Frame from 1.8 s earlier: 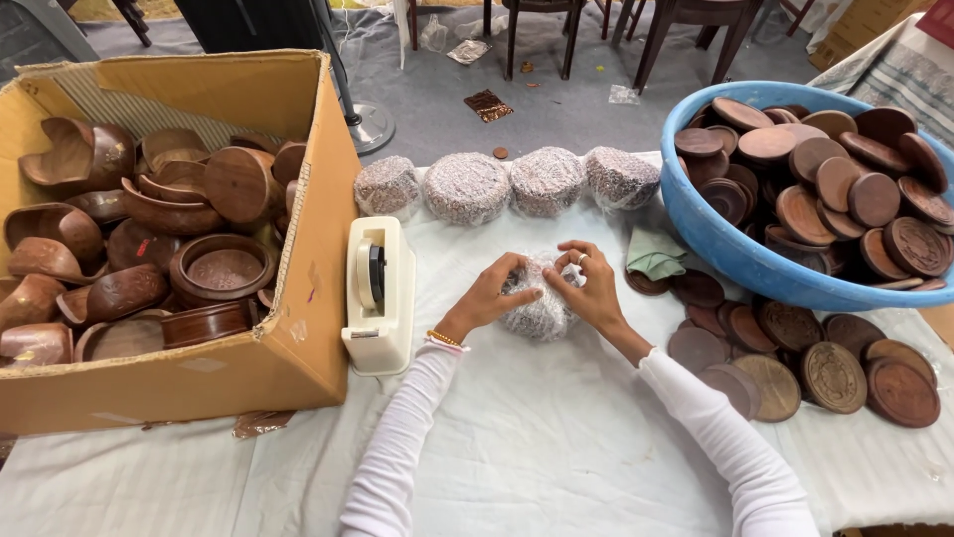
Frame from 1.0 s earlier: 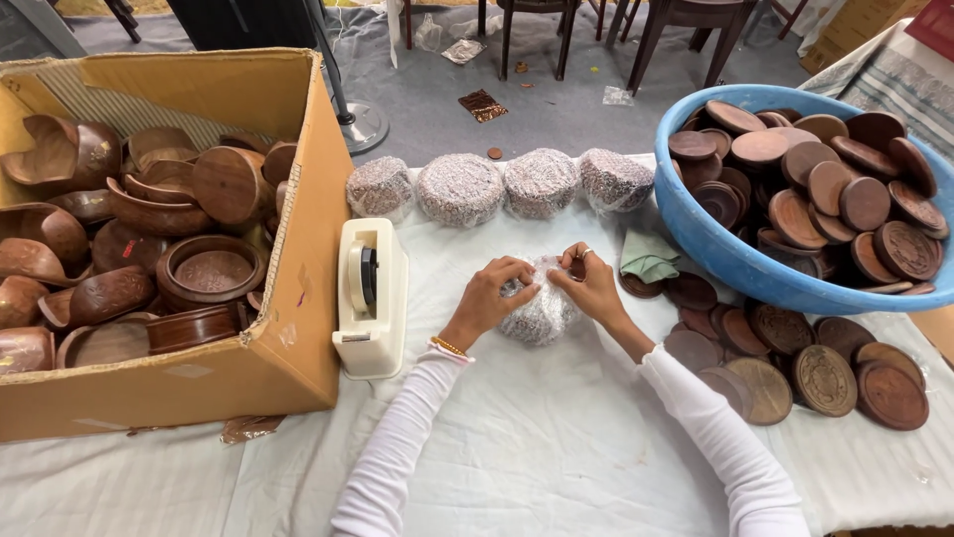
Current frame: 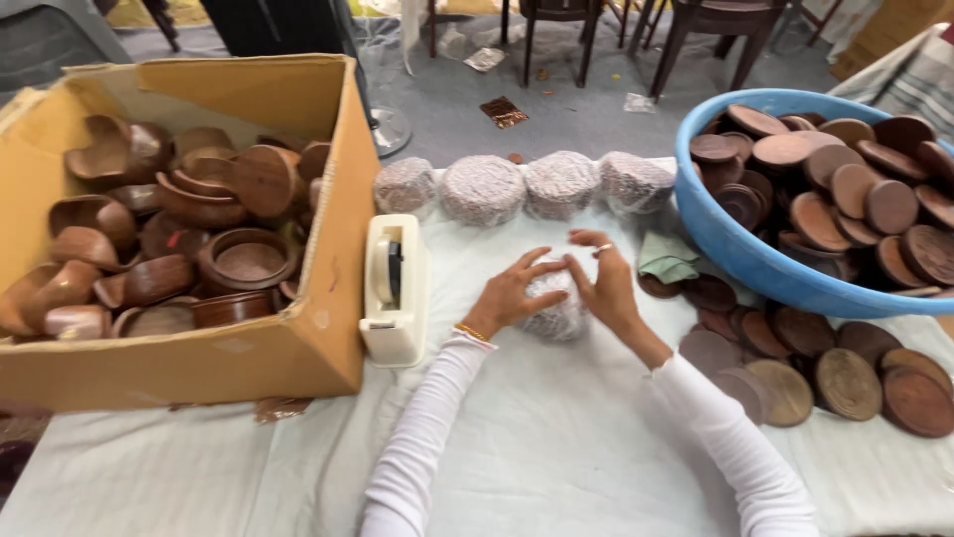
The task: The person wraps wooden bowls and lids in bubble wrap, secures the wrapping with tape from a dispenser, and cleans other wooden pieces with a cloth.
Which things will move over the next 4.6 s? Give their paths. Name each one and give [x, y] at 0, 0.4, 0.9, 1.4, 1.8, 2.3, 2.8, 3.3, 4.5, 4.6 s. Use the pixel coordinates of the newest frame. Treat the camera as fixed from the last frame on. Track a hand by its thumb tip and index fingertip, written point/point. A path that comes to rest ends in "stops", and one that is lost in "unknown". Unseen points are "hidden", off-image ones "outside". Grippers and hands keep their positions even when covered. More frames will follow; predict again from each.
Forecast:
bubble-wrapped wooden bowl: [553, 301] [559, 298] [559, 298] [560, 299] [565, 295] [564, 302] [565, 304] [562, 307] [534, 307] [534, 306]
left hand: [564, 297]/[562, 266] [569, 295]/[565, 263] [570, 295]/[566, 264] [571, 295]/[566, 264] [576, 301]/[569, 261] [576, 307]/[569, 264] [575, 311]/[570, 270] [578, 313]/[573, 271] [510, 275]/[507, 249] [507, 256]/[513, 248]
right hand: [569, 258]/[575, 240] [394, 294]/[402, 304] [369, 320]/[381, 312] [396, 358]/[412, 367] [492, 339]/[498, 336] [563, 274]/[598, 277] [572, 285]/[597, 279] [606, 251]/[606, 254] [550, 301]/[578, 304] [550, 300]/[577, 304]

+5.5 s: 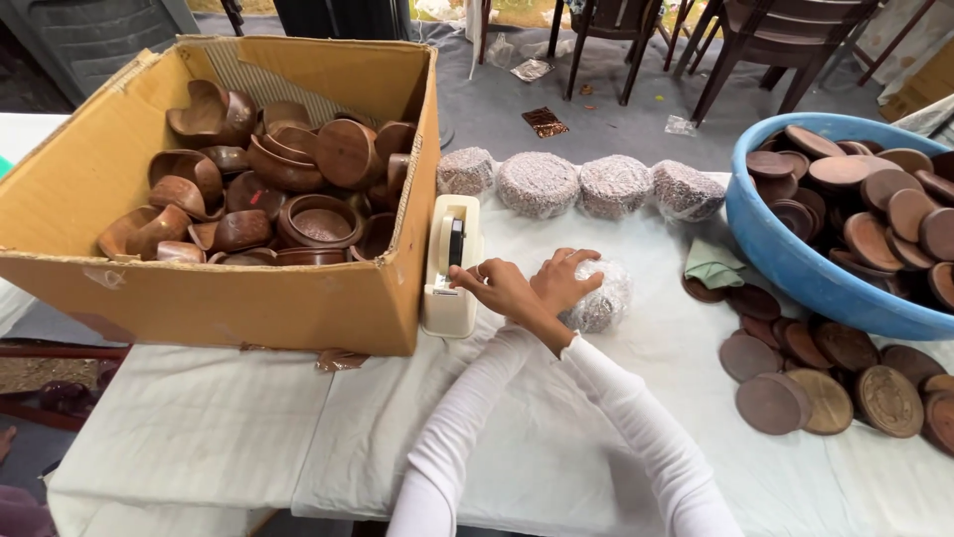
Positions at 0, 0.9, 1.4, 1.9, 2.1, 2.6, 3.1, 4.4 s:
bubble-wrapped wooden bowl: [595, 295] [595, 294] [594, 296] [583, 297] [584, 301] [583, 300] [582, 298] [576, 295]
left hand: [600, 279]/[596, 257] [601, 276]/[595, 255] [599, 279]/[596, 258] [594, 268]/[587, 249] [594, 272]/[586, 255] [579, 262]/[584, 258] [576, 260]/[582, 256] [564, 329]/[558, 247]
right hand: [452, 271]/[461, 283] [437, 328]/[446, 333] [502, 322]/[507, 319] [597, 261]/[614, 269] [593, 284]/[626, 280] [597, 277]/[623, 258] [606, 269]/[603, 270] [598, 266]/[590, 266]

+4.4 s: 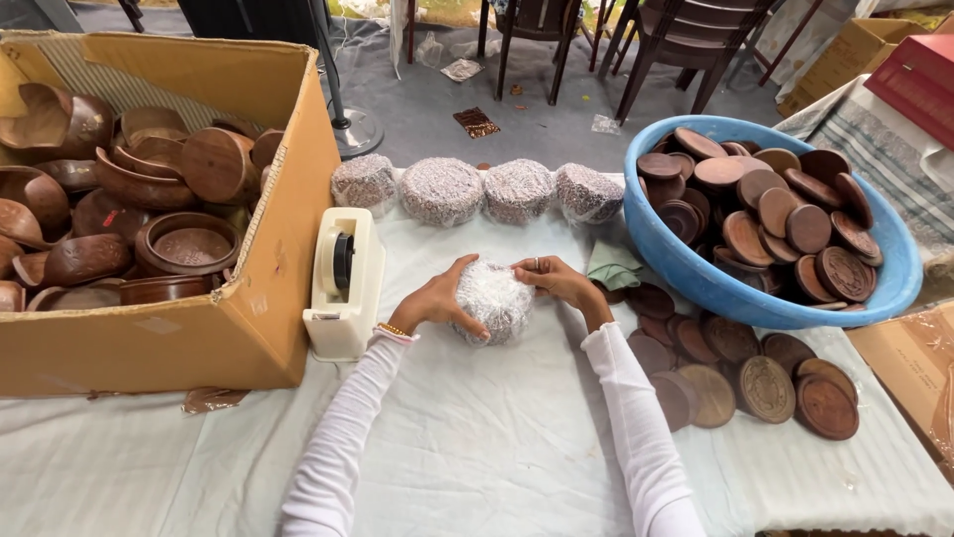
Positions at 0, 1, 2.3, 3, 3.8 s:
bubble-wrapped wooden bowl: [493, 303] [495, 274] [472, 266] [511, 160] [518, 170]
left hand: [480, 339]/[474, 255] [484, 321]/[466, 237] [454, 270]/[451, 256] [489, 153]/[470, 173] [516, 154]/[497, 123]
right hand: [515, 273]/[509, 272] [498, 290]/[520, 235] [522, 253]/[531, 230] [511, 265]/[510, 263] [510, 268]/[509, 264]

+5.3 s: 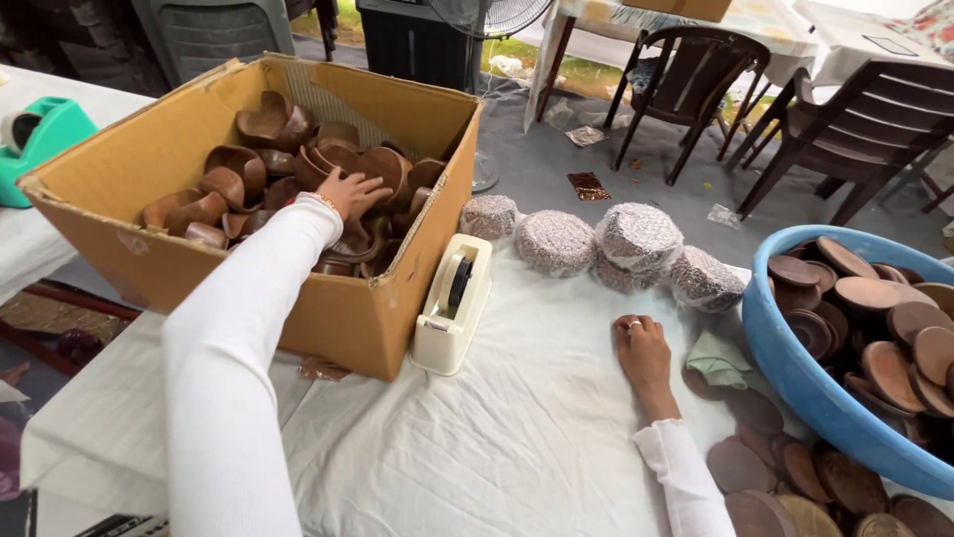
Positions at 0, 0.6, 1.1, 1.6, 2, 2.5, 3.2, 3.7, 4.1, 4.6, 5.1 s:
notched wooden bowl: [383, 175] [383, 168] [402, 77] [594, 318] [621, 329] [623, 338] [612, 335] [597, 336] stops
light green cloth: [718, 359] [718, 359] [718, 359] [718, 359] [718, 359] [707, 331] [651, 343] [628, 343] [637, 332] [638, 333] [647, 331]
left hand: [358, 214]/[390, 187] [378, 171]/[389, 167] [368, 80]/[369, 79] [621, 347]/[624, 309] [606, 385]/[610, 350] [614, 385]/[603, 357] [605, 376]/[612, 351] [597, 381]/[596, 345] [602, 385]/[607, 357] [597, 381]/[601, 347] [601, 381]/[605, 347]
right hand: [619, 328]/[617, 324] [620, 330]/[619, 326] [620, 329]/[619, 326] [626, 339]/[622, 336] [681, 333]/[685, 315] [683, 346]/[698, 341] [633, 359]/[646, 352] [620, 363]/[615, 345] [625, 351]/[624, 327] [620, 356]/[625, 330] [629, 349]/[634, 328]

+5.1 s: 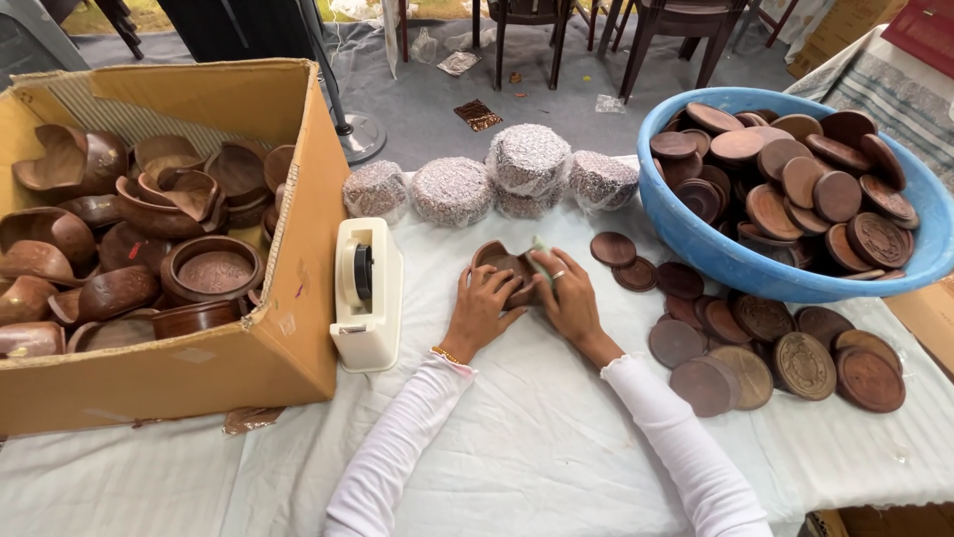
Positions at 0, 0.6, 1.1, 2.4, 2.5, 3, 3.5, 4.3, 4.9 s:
light green cloth: [540, 255] [539, 256] [517, 258] [517, 262] [506, 271] [502, 273] [512, 280] [502, 281] [503, 290]
left hand: [524, 312]/[517, 280] [526, 313]/[521, 282] [519, 312]/[514, 278] [516, 310]/[506, 284] [512, 310]/[504, 283] [516, 311]/[508, 282] [506, 308]/[496, 261] [506, 314]/[486, 266] [511, 319]/[487, 277]
right hand: [536, 275]/[535, 253] [538, 271]/[535, 248] [519, 293]/[513, 263] [521, 286]/[515, 261] [508, 303]/[501, 275] [507, 305]/[498, 278] [512, 296]/[506, 271] [511, 297]/[499, 277] [514, 297]/[500, 282]

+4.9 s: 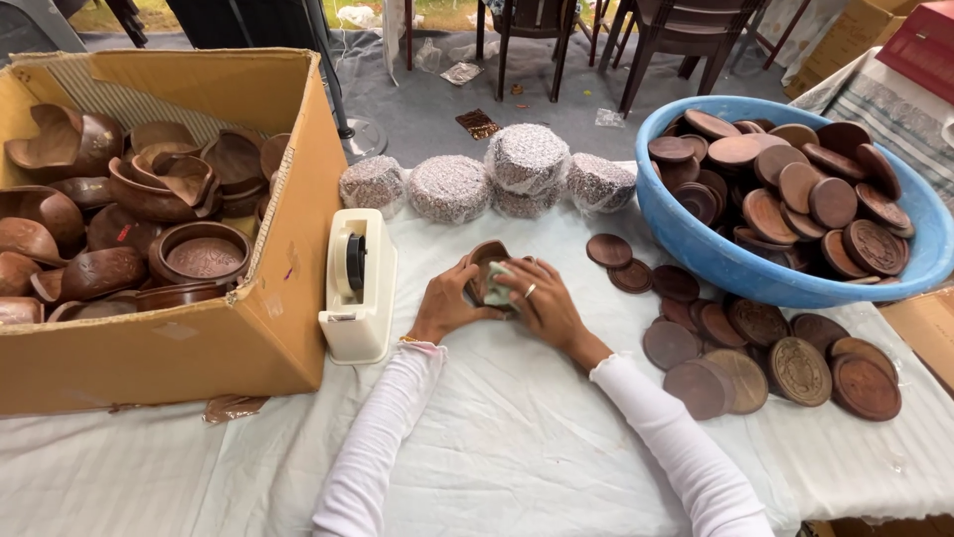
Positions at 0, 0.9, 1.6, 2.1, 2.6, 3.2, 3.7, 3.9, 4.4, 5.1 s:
notched wooden bowl: [493, 277] [510, 295] [509, 288] [499, 280] [487, 271] [497, 277] [477, 261] [512, 288] [498, 277] [507, 277]
light green cloth: [499, 283] [534, 279] [530, 279] [520, 271] [511, 271] [516, 272] [499, 276] [517, 279] [509, 278] [543, 249]
left hand: [506, 315]/[484, 274] [508, 336]/[482, 300] [508, 329]/[481, 295] [503, 316]/[475, 281] [498, 301]/[468, 271] [505, 311]/[475, 278] [485, 290]/[460, 266] [510, 321]/[484, 295] [501, 302]/[476, 281] [506, 310]/[481, 289]
right hand: [510, 292]/[497, 277] [548, 256]/[531, 262] [543, 261]/[529, 262] [533, 264]/[523, 249] [523, 277]/[515, 253] [533, 269]/[526, 250] [511, 292]/[499, 271] [540, 263]/[531, 251] [534, 272]/[525, 257] [571, 254]/[569, 240]

